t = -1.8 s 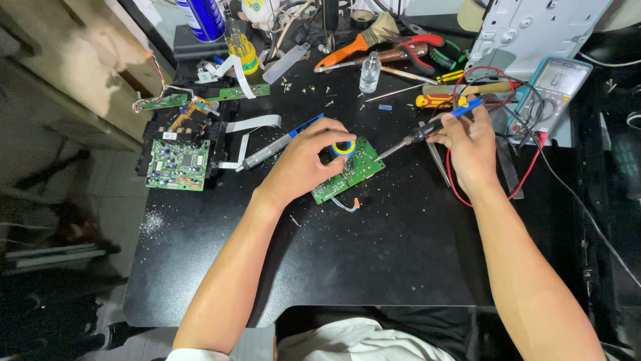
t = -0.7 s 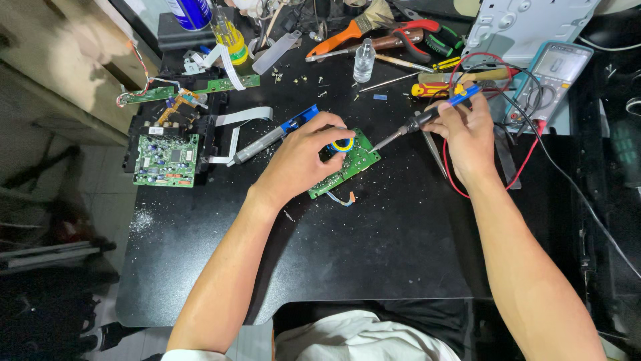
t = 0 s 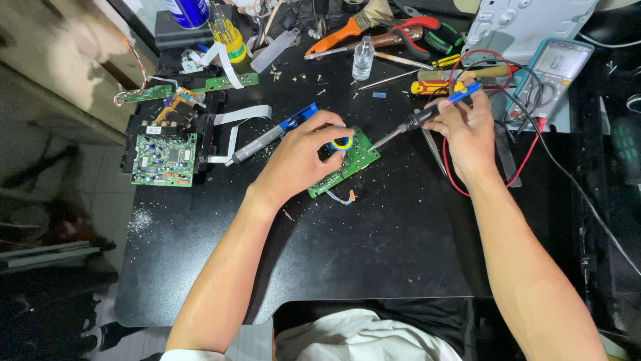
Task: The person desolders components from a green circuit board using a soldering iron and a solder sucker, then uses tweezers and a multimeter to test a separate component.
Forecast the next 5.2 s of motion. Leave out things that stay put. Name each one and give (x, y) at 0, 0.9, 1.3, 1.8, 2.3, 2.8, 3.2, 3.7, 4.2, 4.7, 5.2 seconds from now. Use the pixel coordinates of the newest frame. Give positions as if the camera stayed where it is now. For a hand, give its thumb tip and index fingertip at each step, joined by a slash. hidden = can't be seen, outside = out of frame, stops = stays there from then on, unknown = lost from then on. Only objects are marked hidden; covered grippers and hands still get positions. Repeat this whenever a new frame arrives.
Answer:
blue and black soldering iron: (425, 115) (429, 114) (426, 116) (427, 116) (428, 116) (427, 117) (426, 116) (424, 116) (446, 106) (442, 110) (440, 111)
blue and yellow solder wire spool: (342, 142) (317, 123) (318, 129) stops
blue and silver solder sucker: (272, 134) (272, 134) (272, 134) (286, 106) (293, 84) (315, 100) (321, 105) (328, 107) (322, 102) (224, 90) (221, 98)
left hand: (342, 157)/(350, 135) (321, 136)/(321, 118) (315, 144)/(317, 118) (288, 119)/(286, 94) (292, 92)/(281, 63) (315, 105)/(303, 80) (324, 110)/(310, 84) (333, 112)/(316, 86) (328, 109)/(310, 83) (169, 83)/(234, 90) (181, 71)/(222, 93)
right hand: (445, 103)/(461, 78) (450, 102)/(463, 79) (447, 104)/(464, 78) (447, 104)/(465, 77) (448, 105)/(466, 79) (446, 104)/(460, 82) (446, 103)/(458, 83) (446, 104)/(458, 81) (476, 95)/(486, 74) (466, 95)/(471, 85) (461, 99)/(475, 71)

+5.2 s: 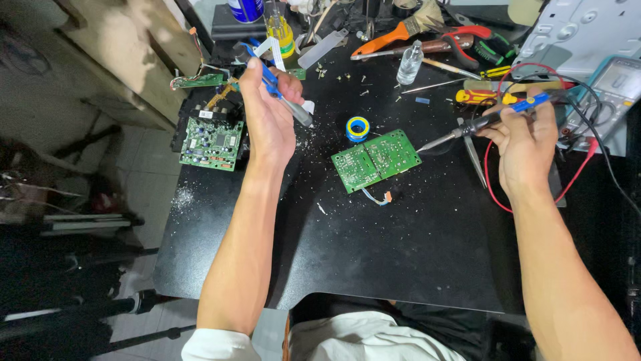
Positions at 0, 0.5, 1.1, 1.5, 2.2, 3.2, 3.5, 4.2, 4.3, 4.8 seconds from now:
blue and black soldering iron: (484, 121) (484, 122) (482, 122) (483, 124) (473, 126) (470, 126) (470, 127) (477, 124) stops
blue and silver solder sucker: (276, 89) (275, 85) (279, 84) (287, 80) (362, 98) (382, 104) (390, 106) (328, 83) (312, 77) (296, 86)
left hand: (243, 60)/(274, 85) (267, 75)/(277, 83) (260, 70)/(281, 79) (296, 78)/(296, 58) (363, 97)/(367, 88) (385, 104)/(388, 93) (397, 109)/(397, 100) (333, 78)/(318, 46) (320, 72)/(286, 37) (311, 79)/(266, 30)
right hand: (508, 111)/(526, 85) (508, 112)/(524, 88) (507, 112)/(524, 87) (508, 113)/(527, 88) (497, 114)/(516, 89) (496, 113)/(516, 90) (495, 113)/(518, 90) (506, 110)/(518, 90) (506, 111)/(519, 90) (504, 114)/(514, 92)

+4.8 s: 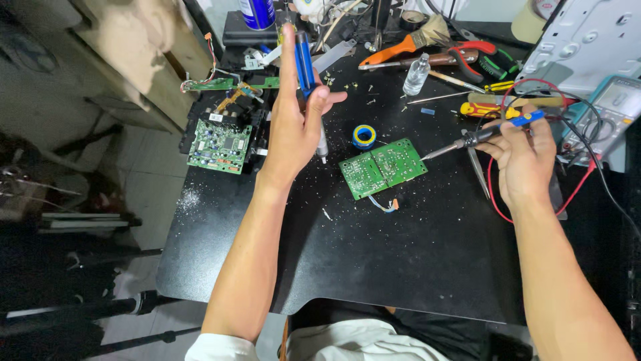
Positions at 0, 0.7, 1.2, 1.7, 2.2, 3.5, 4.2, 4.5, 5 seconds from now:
blue and silver solder sucker: (309, 91) (280, 91) (291, 99) (298, 86) (295, 90) (296, 89) (304, 95) (302, 91) (301, 88)
left hand: (323, 85)/(282, 36) (230, 72)/(278, 88) (271, 73)/(271, 44) (306, 79)/(257, 31) (275, 70)/(304, 49) (314, 84)/(290, 47) (311, 91)/(283, 43) (309, 89)/(290, 49) (313, 81)/(296, 65)

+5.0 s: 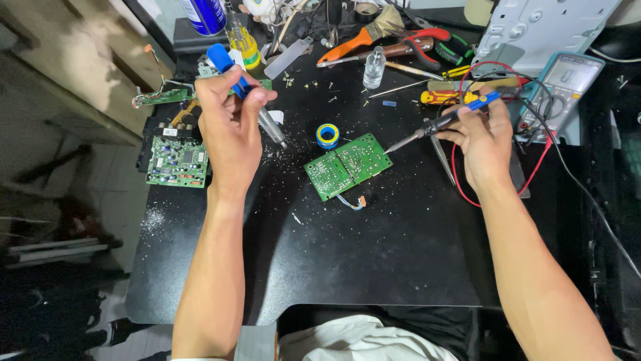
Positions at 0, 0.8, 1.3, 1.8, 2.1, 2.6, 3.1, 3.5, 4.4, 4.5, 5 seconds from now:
blue and silver solder sucker: (247, 96) (251, 95) (219, 100) (221, 101) (217, 102) (227, 106) (218, 96) (225, 93) (228, 95) (231, 92) (241, 100)
left hand: (260, 88)/(238, 74) (264, 87)/(240, 65) (177, 82)/(230, 90) (180, 79)/(221, 91) (203, 84)/(221, 89) (216, 77)/(224, 60) (208, 78)/(206, 50) (227, 80)/(216, 63) (226, 81)/(226, 75) (238, 86)/(233, 74) (211, 82)/(245, 94)

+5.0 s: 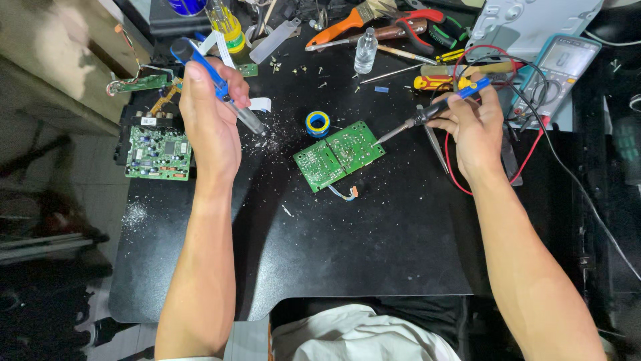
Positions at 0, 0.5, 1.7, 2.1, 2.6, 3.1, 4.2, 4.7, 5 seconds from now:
blue and silver solder sucker: (220, 88) (206, 93) (217, 93) (212, 85) (216, 81) (285, 92) (299, 108) (298, 110) (290, 106)
left hand: (186, 69)/(225, 81) (193, 75)/(205, 78) (200, 71)/(217, 74) (221, 74)/(207, 58) (222, 70)/(200, 47) (294, 94)/(287, 79) (301, 101)/(286, 79) (296, 97)/(283, 81) (288, 93)/(274, 77)

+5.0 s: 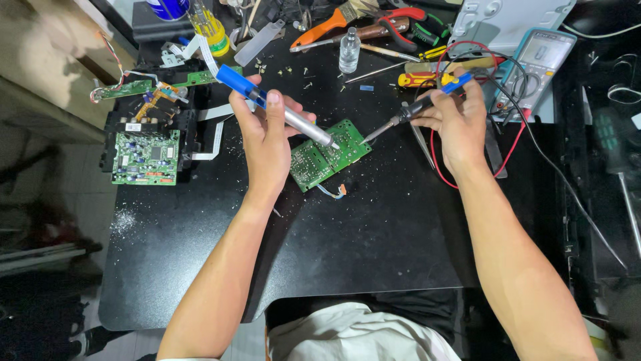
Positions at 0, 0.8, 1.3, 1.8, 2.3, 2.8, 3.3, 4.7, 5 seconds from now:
blue and silver solder sucker: (275, 106) (292, 113) (268, 105) (278, 105) (290, 109) (292, 111) (297, 113) (229, 93) (216, 101)
left hand: (272, 93)/(258, 77) (306, 110)/(283, 87) (277, 98)/(251, 72) (284, 99)/(260, 76) (299, 105)/(277, 81) (300, 108)/(282, 84) (306, 109)/(288, 86) (202, 82)/(226, 68) (155, 78)/(216, 94)
right hand: (439, 93)/(455, 70) (432, 98)/(450, 75) (433, 97)/(450, 75) (429, 99)/(444, 77) (428, 100)/(443, 79) (426, 102)/(442, 84) (426, 101)/(442, 83) (450, 93)/(463, 78) (441, 93)/(457, 75)

